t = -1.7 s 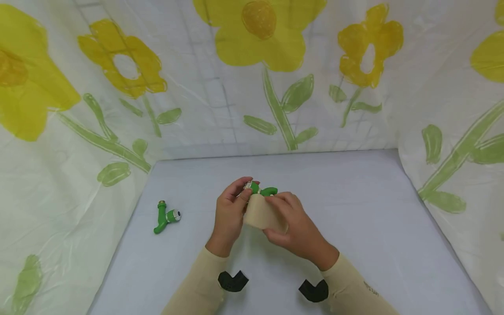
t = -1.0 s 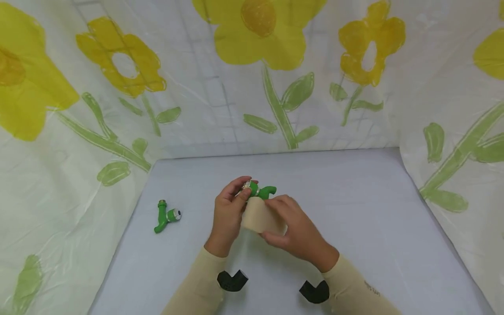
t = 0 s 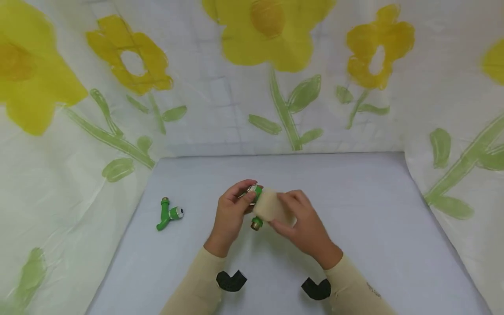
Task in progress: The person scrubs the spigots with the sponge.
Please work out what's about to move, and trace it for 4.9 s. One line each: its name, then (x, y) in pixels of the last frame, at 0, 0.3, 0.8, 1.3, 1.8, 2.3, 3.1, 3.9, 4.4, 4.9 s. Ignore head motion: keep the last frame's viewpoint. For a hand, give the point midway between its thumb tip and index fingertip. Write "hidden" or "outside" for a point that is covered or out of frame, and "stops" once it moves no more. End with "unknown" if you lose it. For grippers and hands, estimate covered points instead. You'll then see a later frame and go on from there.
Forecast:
beige sponge: (272, 207) (270, 211) (262, 219) (264, 215) (266, 211) (265, 210) (266, 212) (270, 209) (271, 207) (268, 211)
green spigot: (257, 201) (256, 197) (262, 198) (261, 196) (255, 194) (255, 190) (253, 195) stops
left hand: (253, 189) (252, 187) (252, 187) (248, 185) (247, 188) (248, 191) (244, 188) (243, 189) stops

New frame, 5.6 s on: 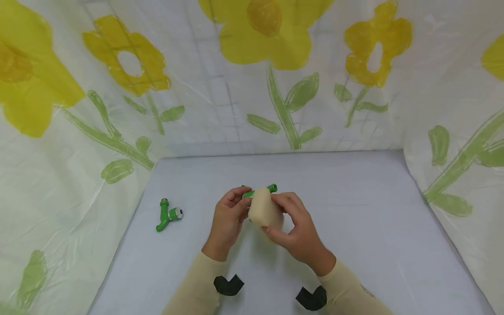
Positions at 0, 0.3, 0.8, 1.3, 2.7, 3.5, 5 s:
beige sponge: (264, 209) (281, 193) (276, 194) (268, 199) (278, 198) stops
green spigot: (251, 193) (262, 208) (259, 207) (260, 216) (257, 201) (258, 201) (257, 196)
left hand: (249, 195) (255, 205) (258, 205) (263, 206) (258, 210) (258, 207) (251, 197)
right hand: (267, 210) (277, 195) (276, 198) (271, 198) (276, 199) stops

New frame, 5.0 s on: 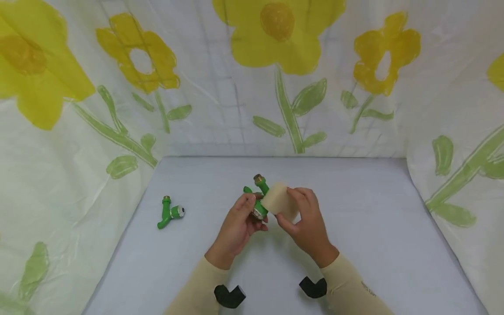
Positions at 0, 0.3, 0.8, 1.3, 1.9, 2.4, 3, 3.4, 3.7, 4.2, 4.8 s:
green spigot: (261, 198) (261, 197) (261, 204) (265, 207) (266, 204) (251, 200) (268, 216) (258, 199) (263, 206) (261, 205) (259, 201)
left hand: (256, 198) (261, 199) (262, 205) (265, 206) (267, 204) (248, 191) (264, 208) (263, 202) (266, 207) (264, 206) (261, 205)
right hand: (283, 199) (276, 200) (284, 193) (282, 196) (283, 198) (277, 208) (281, 202) stops

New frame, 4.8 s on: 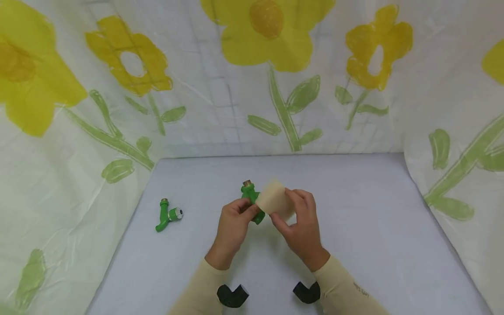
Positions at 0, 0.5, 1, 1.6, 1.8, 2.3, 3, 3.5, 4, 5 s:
green spigot: (254, 201) (253, 198) (256, 205) (262, 206) (259, 208) (264, 213) (257, 203) (260, 204) (259, 204) (251, 204)

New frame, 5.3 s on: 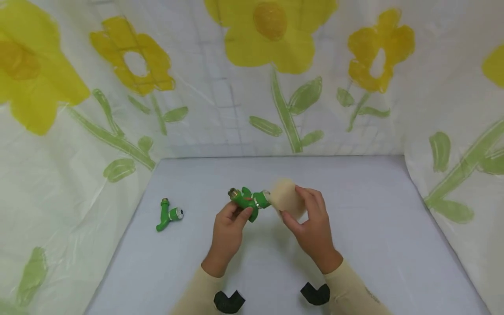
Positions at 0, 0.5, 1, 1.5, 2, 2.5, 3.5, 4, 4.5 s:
beige sponge: (285, 199) (284, 201) (281, 207) (279, 205) (278, 204) (275, 206) (289, 202) (288, 202) (292, 202)
green spigot: (250, 202) (253, 207) (253, 208) (251, 205) (249, 206) (248, 205) (196, 207) (199, 207) (200, 209)
left hand: (253, 206) (252, 209) (251, 205) (248, 202) (245, 201) (244, 202) (189, 194) (189, 203) (174, 166)
right hand: (283, 202) (283, 203) (279, 206) (277, 206) (275, 204) (273, 207) (288, 203) stops

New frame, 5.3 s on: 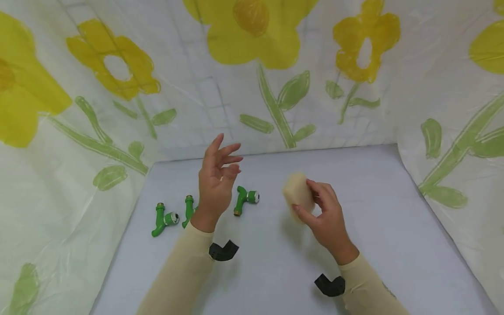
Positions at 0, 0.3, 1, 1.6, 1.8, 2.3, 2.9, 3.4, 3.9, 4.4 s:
beige sponge: (298, 196) (296, 195) (291, 199) (270, 205) (284, 196) (271, 204) (281, 195) (282, 195) (283, 195) (279, 199)
green spigot: (244, 198) (244, 198) (248, 197) (256, 197) (266, 206) (255, 205) (261, 204) (258, 202) (261, 206) (253, 202)
left hand: (228, 153) (251, 172) (253, 188) (255, 184) (259, 189) (254, 187) (253, 188) (249, 187) (252, 191) (241, 185)
right hand: (296, 195) (295, 196) (290, 199) (270, 205) (280, 196) (271, 206) (276, 200) (275, 198) (276, 197) (273, 201)

